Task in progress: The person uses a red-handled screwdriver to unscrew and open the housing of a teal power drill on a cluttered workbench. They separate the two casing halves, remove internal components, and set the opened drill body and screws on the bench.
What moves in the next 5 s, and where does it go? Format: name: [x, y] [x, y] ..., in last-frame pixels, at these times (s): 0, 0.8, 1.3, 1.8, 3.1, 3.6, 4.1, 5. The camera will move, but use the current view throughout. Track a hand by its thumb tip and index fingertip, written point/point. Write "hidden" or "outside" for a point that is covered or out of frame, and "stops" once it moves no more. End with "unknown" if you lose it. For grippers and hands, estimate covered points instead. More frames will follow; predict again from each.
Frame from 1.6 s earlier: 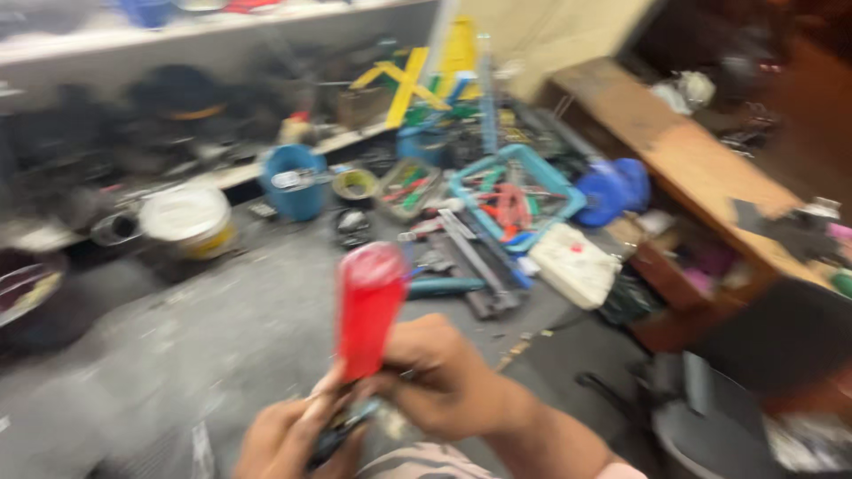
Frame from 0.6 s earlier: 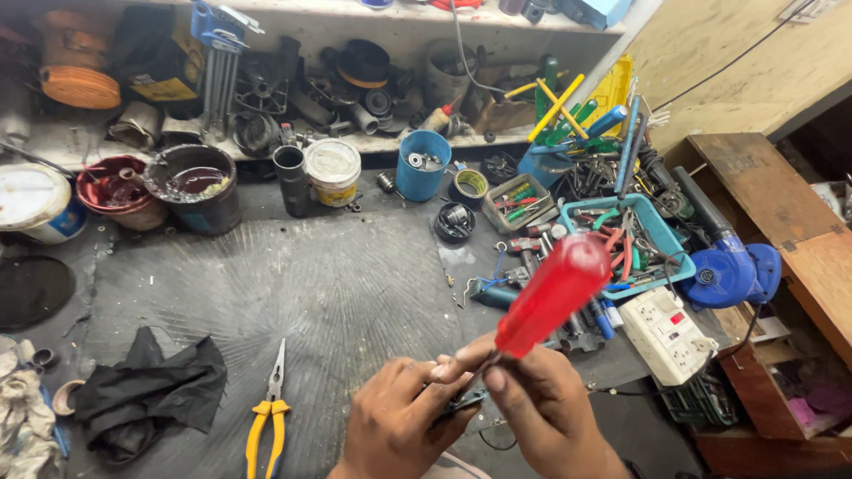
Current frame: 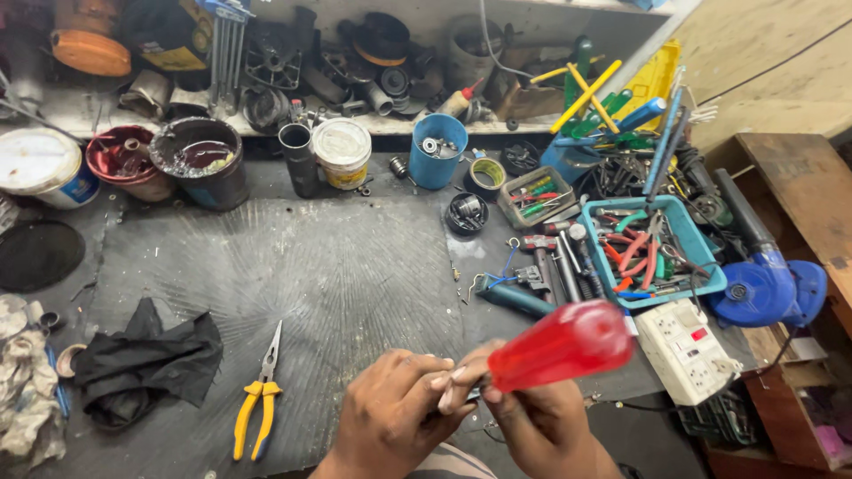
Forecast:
red-handled screwdriver: [498, 371] [581, 380] [550, 399] outside [228, 374] hidden hidden [254, 420]
teal power drill body: [459, 400] [432, 392] [412, 395] [420, 376] [434, 403] [430, 408] [439, 404] [438, 415]
left hand: [469, 406]/[448, 376] [455, 403]/[435, 377] [423, 415]/[415, 381] [400, 404]/[401, 377] [159, 407]/[164, 329] unknown
right hand: [483, 398]/[462, 380] [487, 402]/[500, 371] [462, 402]/[482, 351] [579, 418]/[576, 368] [444, 440]/[485, 325] [443, 453]/[471, 332] [456, 454]/[481, 323] [455, 441]/[453, 423]

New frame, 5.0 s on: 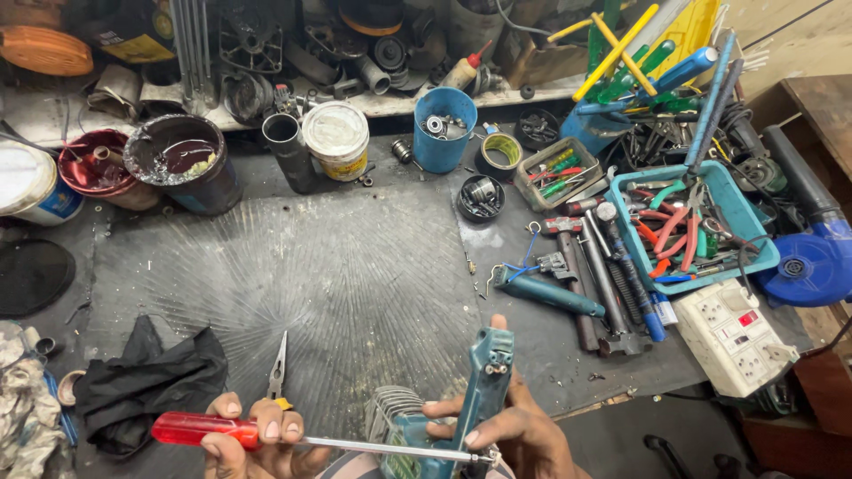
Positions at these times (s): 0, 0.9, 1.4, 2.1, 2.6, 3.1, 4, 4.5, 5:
red-handled screwdriver: [266, 436] [345, 328] [306, 290] stops
teal power drill body: [459, 432] [430, 427] [394, 403] [438, 415] [436, 421] [426, 407] [395, 404] [386, 408] [386, 409]
yellow-handled needle-nose pliers: [274, 400] [274, 400] [274, 400] [274, 400] [274, 407] [290, 438] [294, 437] [314, 435] [309, 439]
small brass brush holder: hidden hidden [393, 423] [436, 438] [435, 444] [425, 423] [393, 418] [384, 424] [385, 425]
left hand: [213, 437]/[236, 405] [363, 386]/[358, 327] [400, 475]/[397, 372] [415, 460]/[423, 402] [292, 457]/[255, 397] [282, 445]/[297, 396] [246, 417]/[312, 373] [280, 390]/[320, 358] [273, 388]/[296, 371]
right hand: [479, 461]/[476, 440] [454, 448]/[441, 426] [478, 285]/[479, 270] outside/[430, 367] [417, 478]/[411, 396] [407, 477]/[407, 382] [377, 452]/[391, 377] stops

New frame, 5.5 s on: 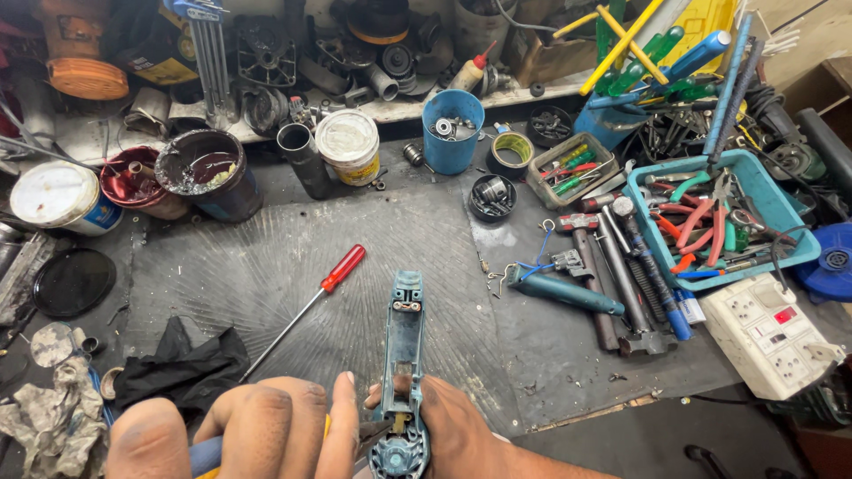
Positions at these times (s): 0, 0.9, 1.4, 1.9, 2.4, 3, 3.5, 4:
teal power drill body: [399, 406] [399, 407] [399, 408] [399, 409] [403, 413] [426, 398] [429, 418] [438, 433]
yellow-handled needle-nose pliers: [326, 431] [327, 434] [329, 435] [335, 438] [334, 448] [256, 437] [369, 316] [366, 316]
small brass brush holder: [399, 423] [399, 425] [400, 426] [400, 427] [409, 431] [433, 386] [479, 307] [497, 277]
left hand: [292, 385]/[299, 384] [238, 396]/[239, 426] [240, 395]/[239, 417] [314, 404]/[309, 380] [289, 380]/[288, 389] [240, 425]/[231, 418] [352, 321]/[364, 302] [371, 336]/[359, 288]
right hand: [387, 452]/[396, 380] [388, 452]/[396, 382] [390, 452]/[398, 382] [390, 451]/[399, 385] [390, 455]/[399, 389] [398, 468]/[423, 373] outside/[414, 395] outside/[418, 416]

